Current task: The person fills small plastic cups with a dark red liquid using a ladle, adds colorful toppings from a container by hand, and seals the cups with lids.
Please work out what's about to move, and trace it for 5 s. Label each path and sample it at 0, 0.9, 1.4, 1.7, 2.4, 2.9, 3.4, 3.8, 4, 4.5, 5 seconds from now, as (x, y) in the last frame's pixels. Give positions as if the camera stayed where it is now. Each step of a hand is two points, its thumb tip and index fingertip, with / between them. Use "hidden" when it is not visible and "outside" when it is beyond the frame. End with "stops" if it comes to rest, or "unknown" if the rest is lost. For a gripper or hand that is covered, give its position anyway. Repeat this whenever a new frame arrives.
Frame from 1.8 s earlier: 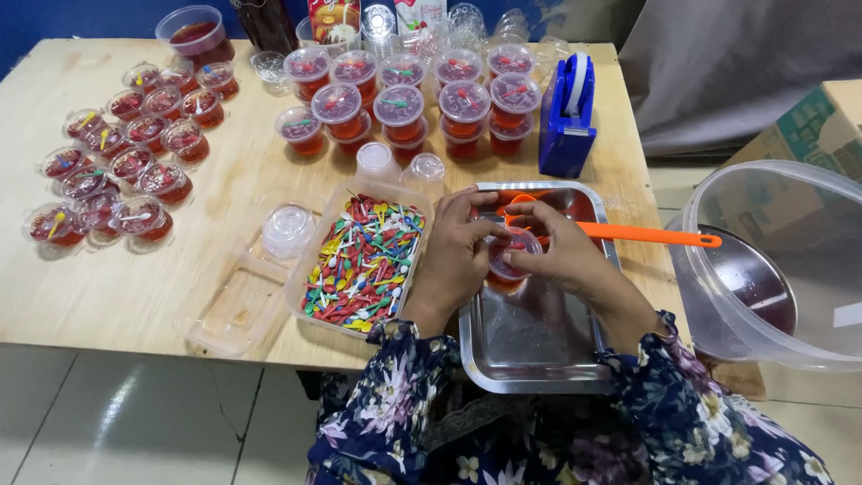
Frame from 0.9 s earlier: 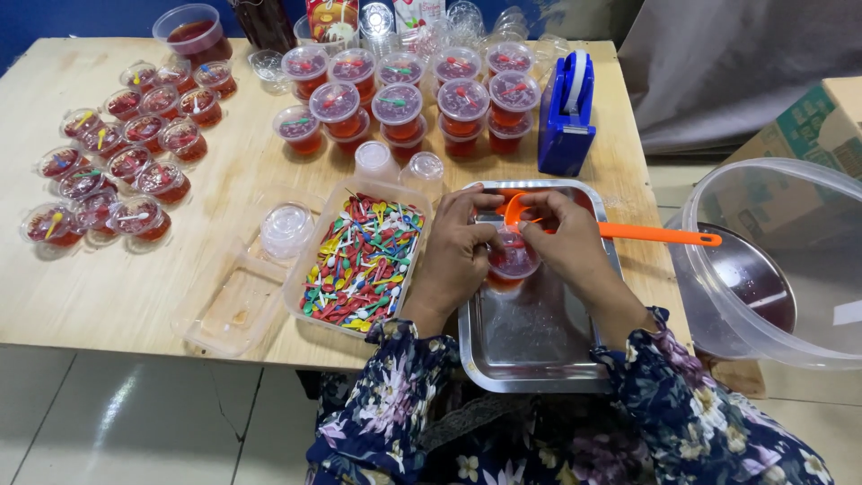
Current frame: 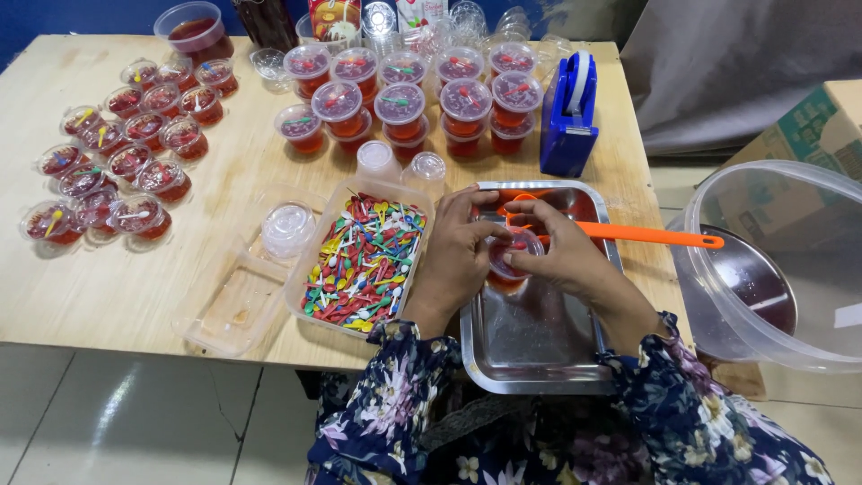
right hand: (508, 264)/(505, 206) (520, 234)/(519, 201) (510, 260)/(507, 206) (513, 245)/(510, 201) (519, 234)/(519, 203) (515, 262)/(509, 208) (515, 238)/(516, 202) (511, 241)/(515, 203) (517, 235)/(519, 203) (513, 250)/(512, 201) (507, 263)/(500, 206)

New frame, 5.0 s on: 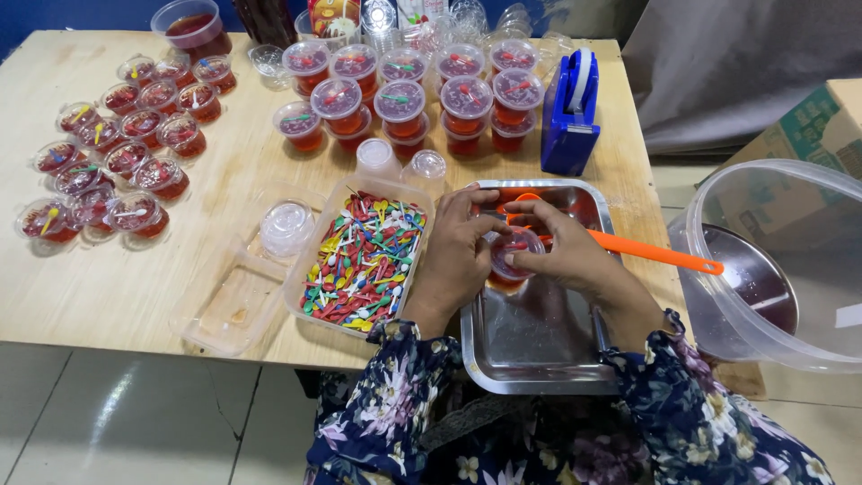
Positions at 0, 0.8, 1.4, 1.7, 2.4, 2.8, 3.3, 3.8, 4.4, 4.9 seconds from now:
right hand: (507, 261)/(501, 204) (520, 233)/(520, 201) (512, 251)/(509, 199) (504, 260)/(501, 199) (517, 234)/(520, 200) (512, 247)/(510, 199) (507, 262)/(502, 202) (516, 238)/(517, 201) stops

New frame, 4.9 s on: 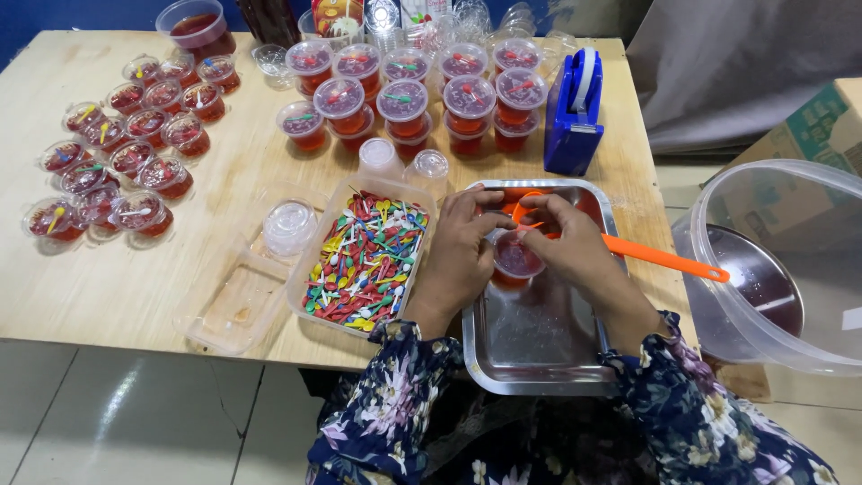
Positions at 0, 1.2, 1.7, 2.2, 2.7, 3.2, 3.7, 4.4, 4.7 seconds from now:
lidded cup of red liquid with a small red spoon on top: (519, 257) (519, 256) (518, 258) (520, 247) (402, 165) (255, 76) (254, 87) (266, 99) (265, 95)
left hand: (480, 241)/(513, 230) (475, 233)/(495, 195) (498, 247)/(492, 228) (490, 228)/(495, 216) (306, 140)/(353, 131) (166, 24)/(205, 44) (200, 41)/(234, 65) (227, 58)/(249, 81) (225, 67)/(241, 86)
right hand: (519, 236)/(519, 202) (553, 222)/(539, 214) (539, 242)/(534, 230) (546, 232)/(544, 218) (427, 146)/(421, 130) (282, 59)/(266, 50) (274, 77)/(267, 69) (287, 79)/(281, 79) (284, 72)/(279, 72)

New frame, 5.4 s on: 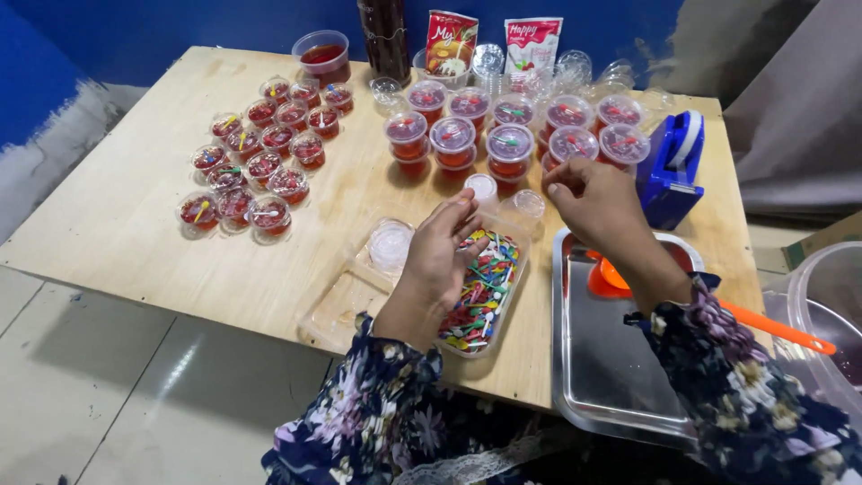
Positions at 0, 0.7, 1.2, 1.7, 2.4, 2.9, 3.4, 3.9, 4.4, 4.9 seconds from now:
orange plastic ladle: (714, 307) (714, 307) (714, 307) (714, 307) (717, 303) outside (858, 342) (835, 349) (846, 347) (829, 351)
small clear plastic cup without a lid: (527, 207) (531, 208) (615, 284) (621, 324) (613, 327) (627, 281) (620, 255) stops
left hand: (467, 203)/(471, 188) (522, 193)/(515, 190) (618, 292)/(591, 243) (618, 350)/(616, 327) (630, 359)/(592, 289) (640, 310)/(618, 249) (630, 285)/(613, 222) (629, 281)/(607, 219) (631, 286)/(609, 229) (630, 287)/(612, 231)
right hand: (550, 192)/(545, 184) (562, 213)/(545, 199) (651, 323)/(631, 301) (755, 375)/(758, 358) (747, 306)/(747, 297) outside (860, 334)/(853, 334) (854, 331)/(844, 349) (858, 336)/(847, 344) (843, 333)/(835, 369)

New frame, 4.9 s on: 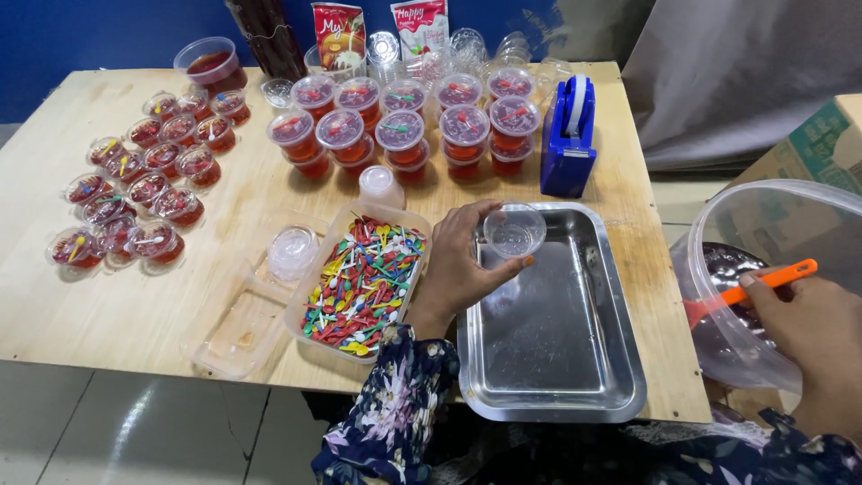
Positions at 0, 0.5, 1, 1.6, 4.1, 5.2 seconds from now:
orange plastic ladle: (738, 294) (753, 280) (736, 291) (742, 294) hidden (626, 269)
small clear plastic cup without a lid: (513, 233) (514, 232) (515, 233) (515, 234) (529, 249) (528, 251)
left hand: (527, 260)/(502, 205) (527, 260)/(504, 204) (526, 260)/(506, 204) (527, 261)/(507, 205) (537, 277)/(522, 220) (539, 278)/(524, 223)
right hand: (750, 274)/(748, 311) (766, 272)/(762, 269) (744, 276)/(745, 292) (749, 283)/(758, 319) unknown

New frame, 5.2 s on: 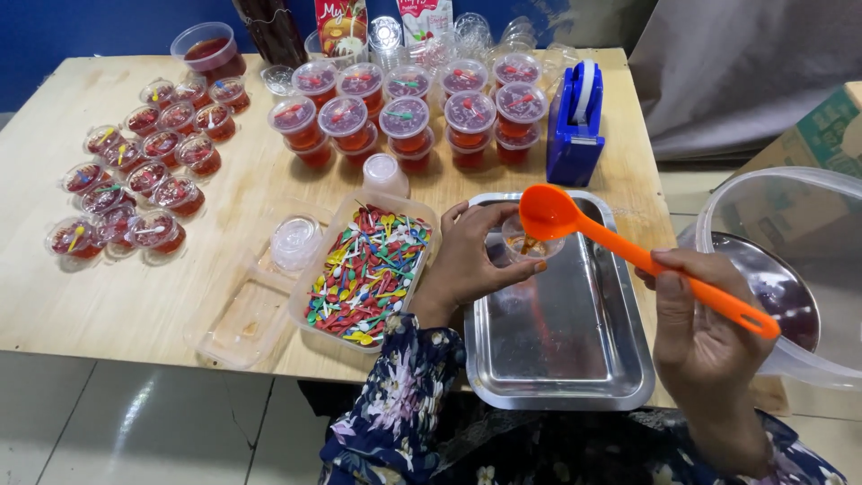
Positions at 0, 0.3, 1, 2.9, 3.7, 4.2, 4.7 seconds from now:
orange plastic ladle: (633, 255) (629, 257) (807, 264) hidden (638, 256) (725, 243) (805, 266)
right hand: (666, 270)/(661, 260) (667, 277)/(663, 268) (853, 256)/(833, 259) unknown

